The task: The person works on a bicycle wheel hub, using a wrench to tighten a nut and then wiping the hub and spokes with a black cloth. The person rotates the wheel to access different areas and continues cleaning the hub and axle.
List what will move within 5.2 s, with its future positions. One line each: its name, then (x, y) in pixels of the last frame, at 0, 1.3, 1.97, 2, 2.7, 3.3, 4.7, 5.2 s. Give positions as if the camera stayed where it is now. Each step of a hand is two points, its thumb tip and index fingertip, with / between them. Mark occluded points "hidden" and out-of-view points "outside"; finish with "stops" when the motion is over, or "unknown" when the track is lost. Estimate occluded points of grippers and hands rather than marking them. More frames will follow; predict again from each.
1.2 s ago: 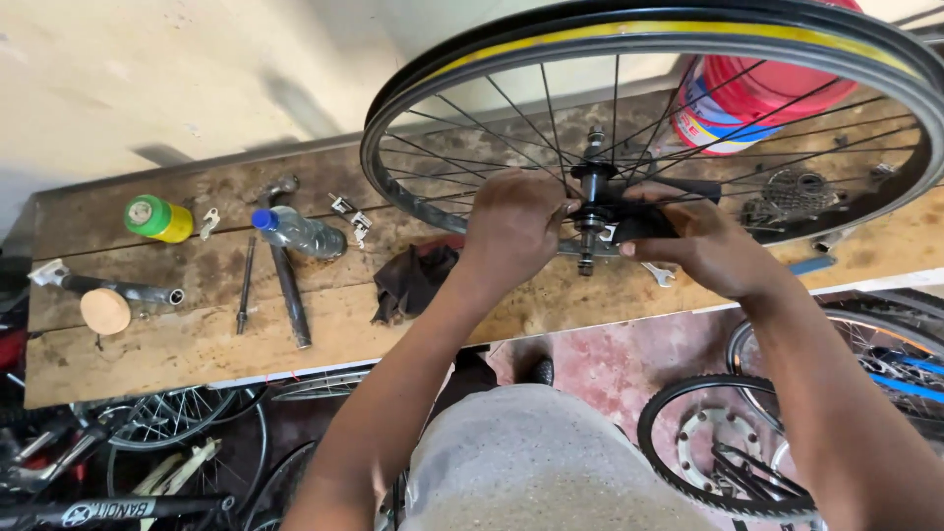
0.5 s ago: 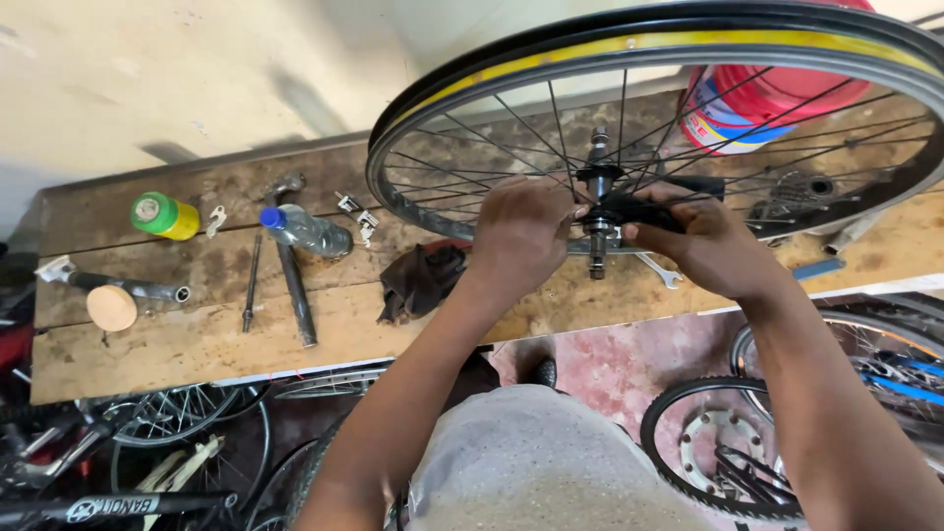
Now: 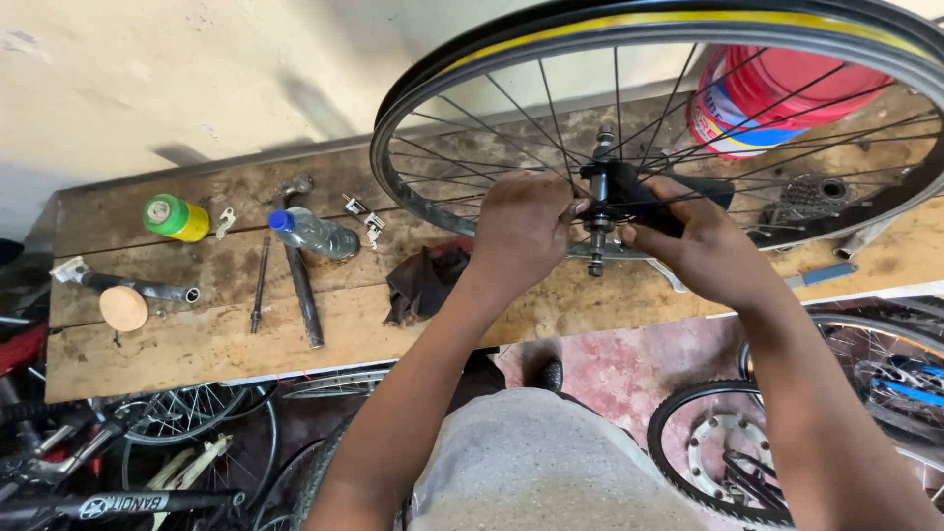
bicycle wheel with yellow rim tape: (621, 156) (595, 103) (607, 113) (603, 113) (614, 126) (594, 121) (596, 128) (598, 120)
black cloth: (649, 207) (740, 200) (635, 195) (628, 198) (628, 195) (618, 190) (618, 208) (630, 186)
left hand: (570, 211)/(561, 219) (571, 152)/(560, 175) (575, 162)/(563, 166) (572, 163)/(559, 168) (581, 162)/(568, 172) (560, 164)/(547, 179) (567, 171)/(551, 188) (566, 162)/(555, 179)
right hand: (623, 240)/(618, 209) (786, 227)/(787, 231) (657, 208)/(664, 177) (655, 214)/(662, 173) (635, 238)/(630, 167) (633, 210)/(617, 152) (649, 219)/(619, 174) (669, 204)/(630, 142)

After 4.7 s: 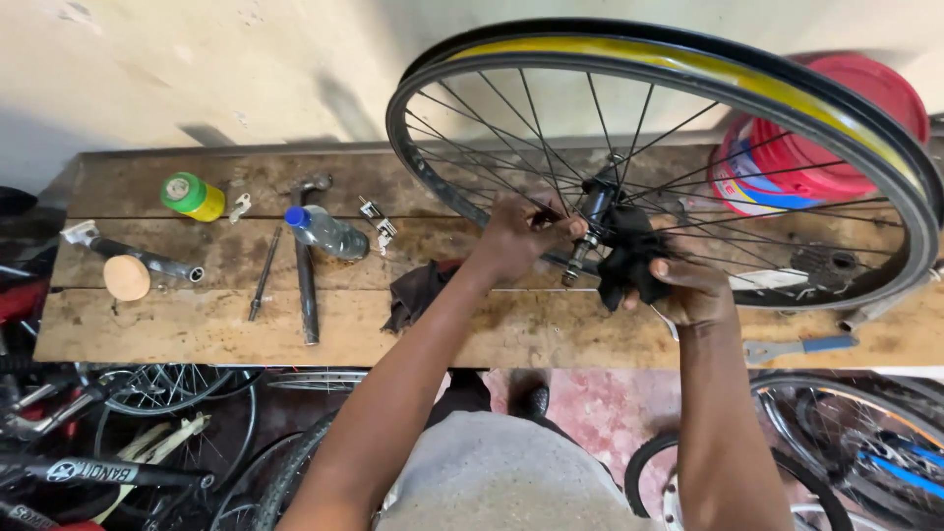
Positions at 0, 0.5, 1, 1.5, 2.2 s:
black cloth: (630, 257) (646, 240) (637, 260) (641, 259) (642, 248)
right hand: (659, 273)/(634, 224) (681, 265)/(651, 198) (660, 238)/(628, 226) (663, 236)/(643, 225) (655, 218)/(648, 213)

